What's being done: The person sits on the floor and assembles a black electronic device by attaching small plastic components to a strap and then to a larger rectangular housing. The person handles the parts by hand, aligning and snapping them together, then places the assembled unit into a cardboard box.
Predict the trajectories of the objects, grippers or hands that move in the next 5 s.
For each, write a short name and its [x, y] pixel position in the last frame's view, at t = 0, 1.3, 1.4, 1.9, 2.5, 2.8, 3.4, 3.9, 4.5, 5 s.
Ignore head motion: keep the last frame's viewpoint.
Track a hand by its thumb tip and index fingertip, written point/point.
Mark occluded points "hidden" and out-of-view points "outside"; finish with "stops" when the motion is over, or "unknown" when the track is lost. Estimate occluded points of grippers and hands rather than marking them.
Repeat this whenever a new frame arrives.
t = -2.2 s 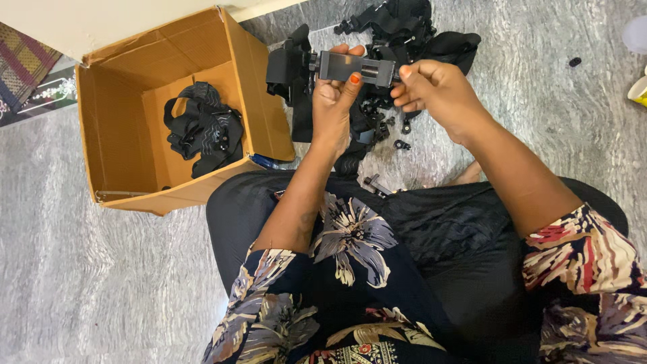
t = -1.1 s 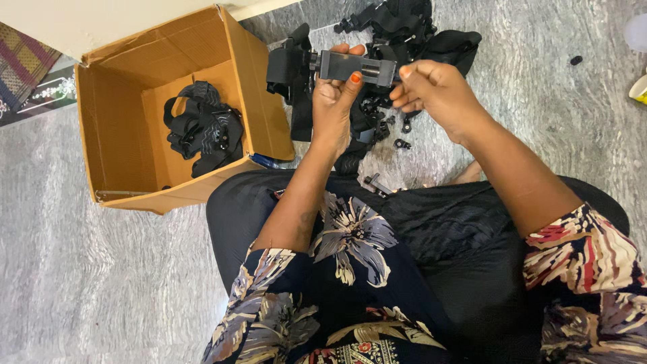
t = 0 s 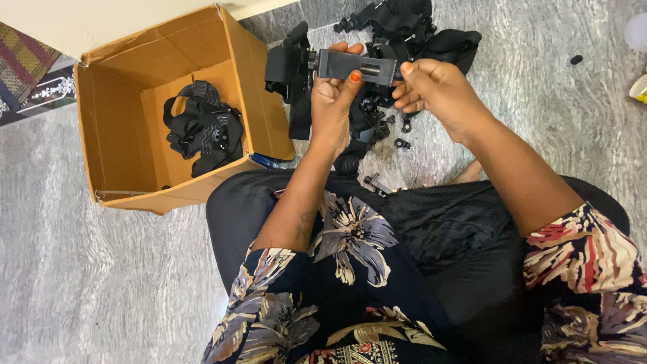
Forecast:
right hand: [403, 70]/[397, 82] [399, 96]/[403, 60] [396, 93]/[401, 66] [396, 97]/[401, 65] [401, 93]/[404, 63] [402, 87]/[402, 67] [396, 86]/[408, 61] [399, 93]/[405, 60] stops

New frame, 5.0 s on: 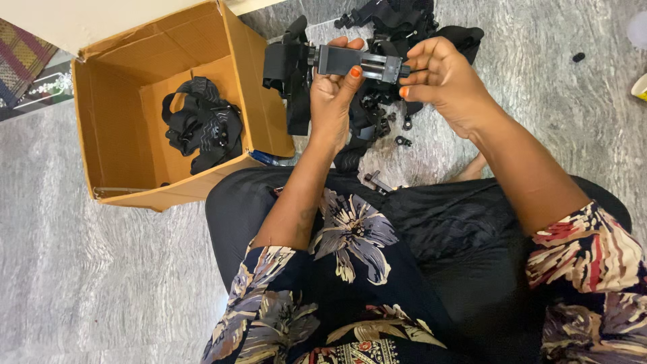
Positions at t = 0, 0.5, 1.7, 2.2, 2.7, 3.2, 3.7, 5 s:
right hand: [405, 90]/[409, 59] [408, 89]/[410, 62] [421, 51]/[403, 88] [402, 83]/[406, 64] [422, 54]/[409, 73] [419, 53]/[402, 86] [421, 50]/[402, 83] [401, 82]/[406, 67]

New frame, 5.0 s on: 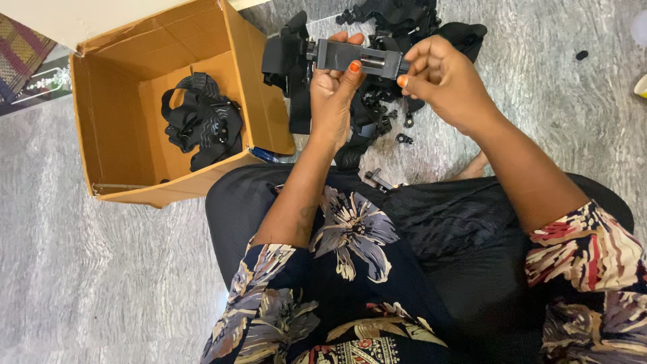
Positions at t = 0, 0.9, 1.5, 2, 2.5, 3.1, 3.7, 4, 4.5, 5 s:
right hand: [403, 79]/[408, 65] [422, 52]/[408, 70] [405, 84]/[410, 64] [408, 74]/[411, 62] [412, 64]/[408, 67] [409, 70]/[411, 59] [407, 79]/[411, 59] [415, 53]/[404, 74] [408, 64]/[402, 82] [404, 68]/[405, 68]

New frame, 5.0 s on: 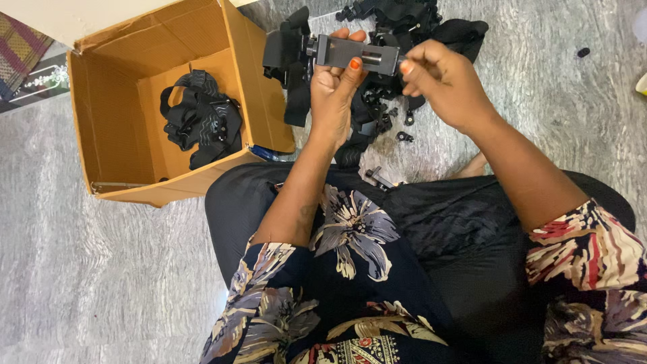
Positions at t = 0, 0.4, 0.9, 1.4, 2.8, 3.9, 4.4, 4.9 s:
right hand: [404, 67]/[404, 67] [397, 82]/[405, 59] [401, 77]/[407, 59] [400, 84]/[407, 61] [418, 52]/[403, 83] [399, 72]/[405, 58] [408, 63]/[408, 57] [411, 57]/[410, 58]

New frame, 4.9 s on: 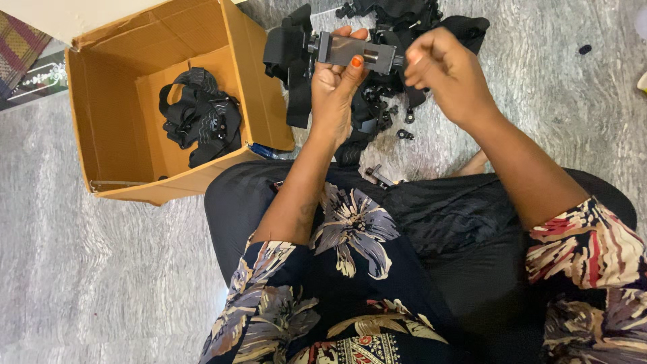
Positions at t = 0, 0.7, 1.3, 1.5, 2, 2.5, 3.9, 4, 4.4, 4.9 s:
right hand: [412, 53]/[411, 54] [399, 71]/[403, 62] [413, 55]/[402, 71] [400, 74]/[409, 58] [400, 77]/[406, 63] [394, 73]/[401, 60] [398, 79]/[404, 58] [400, 74]/[405, 55] [395, 72]/[405, 57] [399, 64]/[401, 66]

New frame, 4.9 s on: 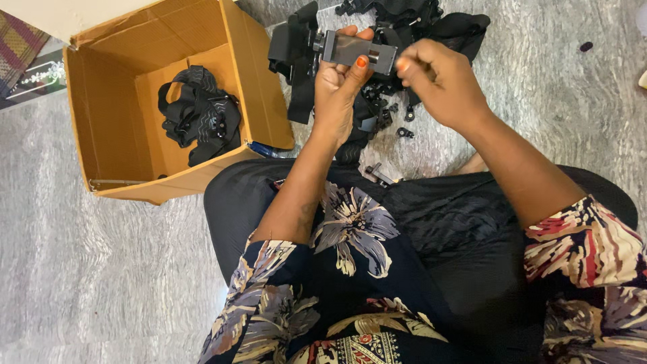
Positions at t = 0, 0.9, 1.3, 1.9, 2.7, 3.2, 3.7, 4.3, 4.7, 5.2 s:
right hand: [400, 62]/[402, 64] [399, 74]/[406, 56] [398, 78]/[408, 57] [398, 68]/[401, 64] [396, 72]/[407, 50] [397, 71]/[408, 53] [397, 74]/[409, 53] [394, 77]/[402, 60] [402, 72]/[412, 53] [401, 76]/[409, 55]

